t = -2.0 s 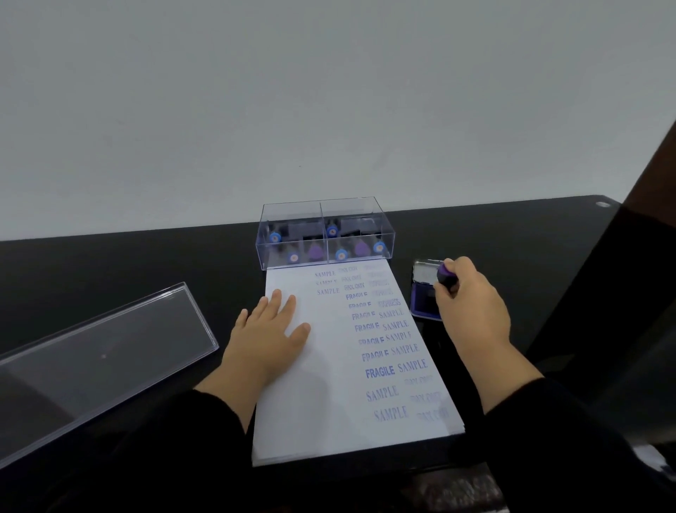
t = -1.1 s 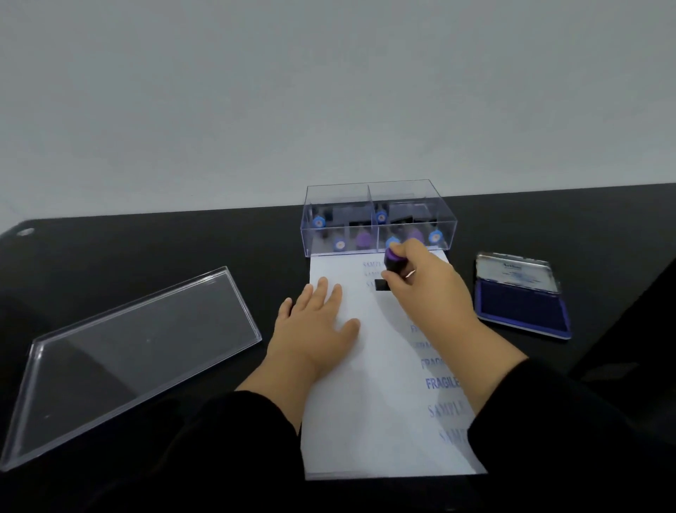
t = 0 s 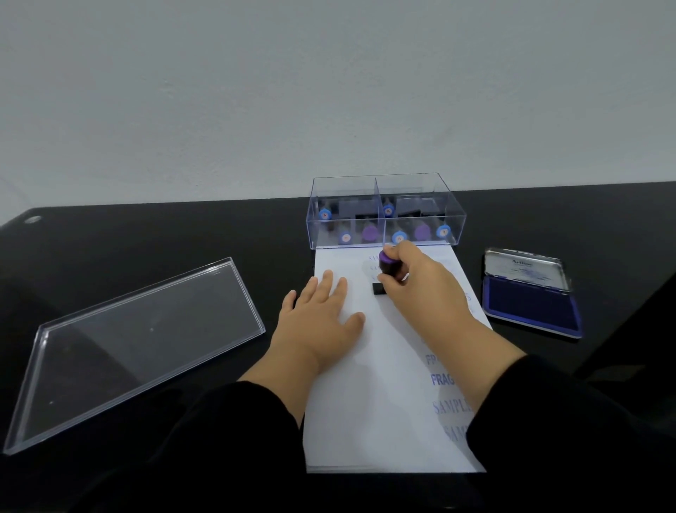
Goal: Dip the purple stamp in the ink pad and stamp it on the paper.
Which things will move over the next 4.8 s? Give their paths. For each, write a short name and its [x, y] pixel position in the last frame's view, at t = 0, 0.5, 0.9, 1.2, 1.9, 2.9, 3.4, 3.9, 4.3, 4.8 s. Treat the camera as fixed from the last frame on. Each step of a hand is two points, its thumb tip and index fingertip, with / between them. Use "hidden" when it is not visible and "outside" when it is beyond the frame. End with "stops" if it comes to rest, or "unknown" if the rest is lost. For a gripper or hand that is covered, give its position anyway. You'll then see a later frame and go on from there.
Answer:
purple-topped rubber stamp: [390, 267] [390, 266] [416, 250] [447, 239] [444, 244] [536, 261] [531, 275] stops
right hand: [384, 270]/[383, 253] [384, 269]/[383, 252] [404, 250]/[410, 230] [433, 235]/[451, 218] [433, 240]/[447, 223] [527, 265]/[534, 245] [524, 274]/[530, 262] [525, 277]/[530, 270] [524, 276]/[532, 268] [525, 273]/[531, 260]

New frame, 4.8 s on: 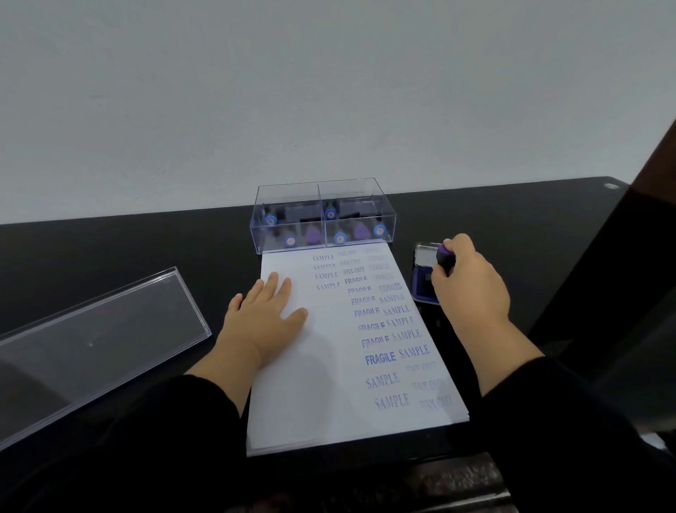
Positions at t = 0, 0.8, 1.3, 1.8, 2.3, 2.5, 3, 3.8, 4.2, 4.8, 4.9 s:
purple-topped rubber stamp: [446, 261] [349, 252] [330, 275] [332, 276] [333, 278] [332, 275] [332, 276] [364, 250] [367, 249] [363, 242] [368, 232]
right hand: [441, 261]/[446, 250] [341, 254]/[343, 235] [323, 280]/[323, 264] [324, 278]/[326, 266] [326, 280]/[326, 271] [325, 278]/[325, 264] [326, 277]/[326, 267] [353, 249]/[365, 236] [354, 249]/[366, 231] [350, 244]/[359, 219] [351, 235]/[363, 214]

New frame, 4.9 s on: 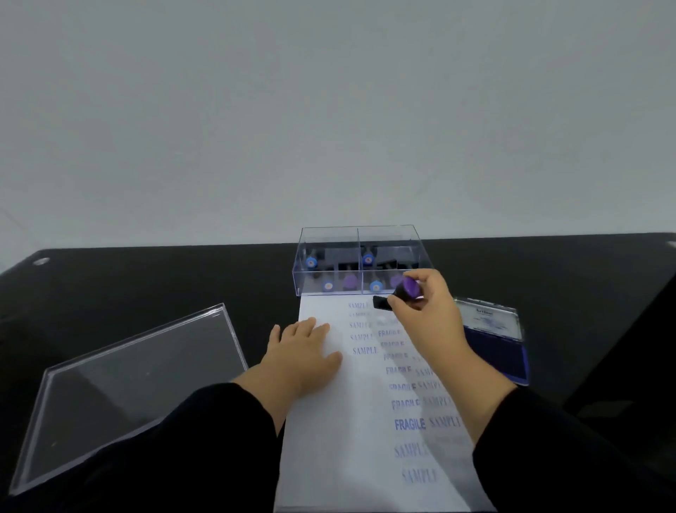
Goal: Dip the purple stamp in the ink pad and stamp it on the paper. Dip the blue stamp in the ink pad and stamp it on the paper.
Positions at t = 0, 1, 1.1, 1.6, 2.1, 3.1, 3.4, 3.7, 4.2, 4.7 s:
purple-topped rubber stamp: [405, 292] [393, 232] [393, 233] [389, 250] [389, 252] hidden hidden hidden [389, 253] [389, 253]
blue-topped rubber stamp: [311, 260] [311, 260] [311, 260] [311, 260] [311, 260] [311, 260] [329, 257] [329, 254] [346, 222] [398, 249]
left hand: [336, 348]/[326, 317] [350, 253]/[344, 234] [350, 253]/[344, 234] [350, 254]/[344, 234] [351, 254]/[342, 235] [319, 253]/[304, 234] [320, 254]/[304, 234] [319, 254]/[303, 235] [317, 253]/[302, 235] [336, 312]/[318, 283]
right hand: [388, 293]/[401, 275] [388, 232]/[384, 227] [385, 237]/[382, 230] [387, 252]/[383, 245] [390, 254]/[383, 249] [315, 240]/[310, 246] [317, 250]/[324, 258] [319, 246]/[320, 251] [341, 228]/[339, 229] [391, 257]/[392, 243]

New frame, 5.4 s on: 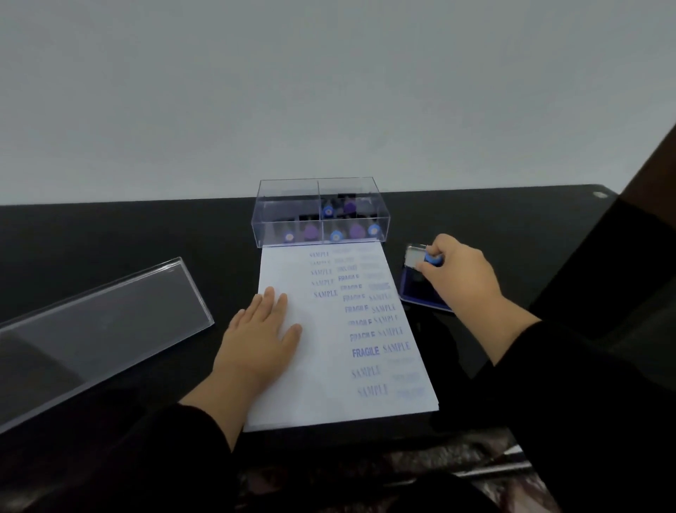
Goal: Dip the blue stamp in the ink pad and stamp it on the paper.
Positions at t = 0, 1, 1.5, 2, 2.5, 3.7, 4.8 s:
blue-topped rubber stamp: [433, 261] [432, 268] [355, 269] [323, 286] [325, 289] [358, 269] [380, 258]
right hand: [423, 258]/[433, 259] [426, 269]/[429, 259] [350, 272]/[354, 249] [319, 290]/[318, 263] [321, 293]/[319, 268] [352, 268]/[362, 247] [372, 260]/[377, 237]

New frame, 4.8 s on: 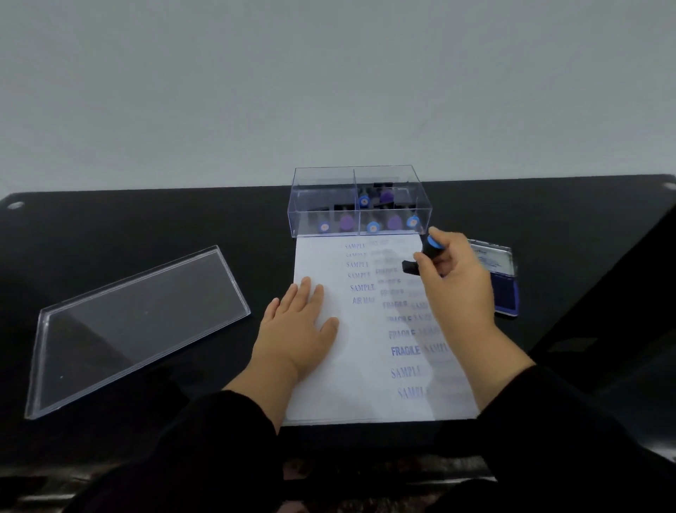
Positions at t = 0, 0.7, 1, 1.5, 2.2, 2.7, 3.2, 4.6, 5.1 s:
blue-topped rubber stamp: [429, 252] [480, 266] [479, 267] [479, 266] [388, 284] [374, 296] [374, 297] [433, 271] [438, 266]
right hand: [417, 253]/[424, 229] [473, 270]/[475, 254] [471, 272]/[476, 253] [473, 270]/[476, 255] [378, 288]/[383, 261] [365, 300]/[365, 275] [367, 300]/[366, 276] [423, 265]/[442, 249] [429, 260]/[447, 242]

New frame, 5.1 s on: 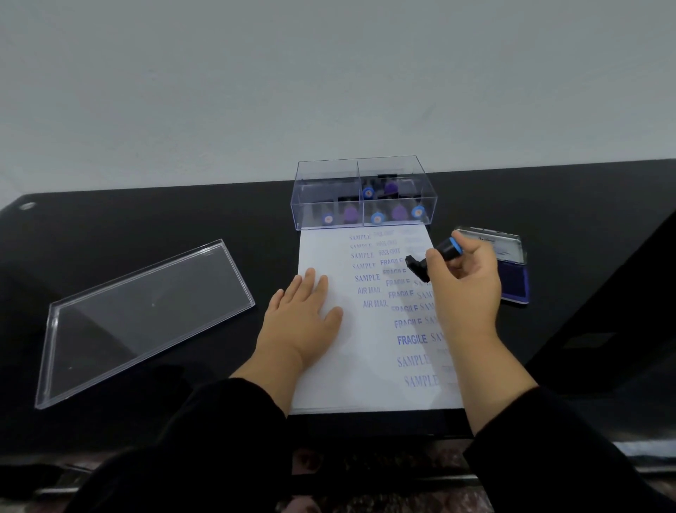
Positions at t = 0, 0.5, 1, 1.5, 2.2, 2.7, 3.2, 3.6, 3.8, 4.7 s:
blue-topped rubber stamp: [443, 253] [443, 255] [494, 247] [488, 258] [488, 258] [435, 262] [384, 294] [380, 297] [381, 297] [430, 271]
right hand: [433, 247]/[451, 228] [430, 250]/[448, 231] [485, 248]/[488, 234] [482, 262]/[483, 245] [485, 264]/[487, 240] [424, 268]/[428, 241] [376, 301]/[373, 276] [376, 304]/[368, 278] [377, 304]/[369, 279] [416, 272]/[429, 250]

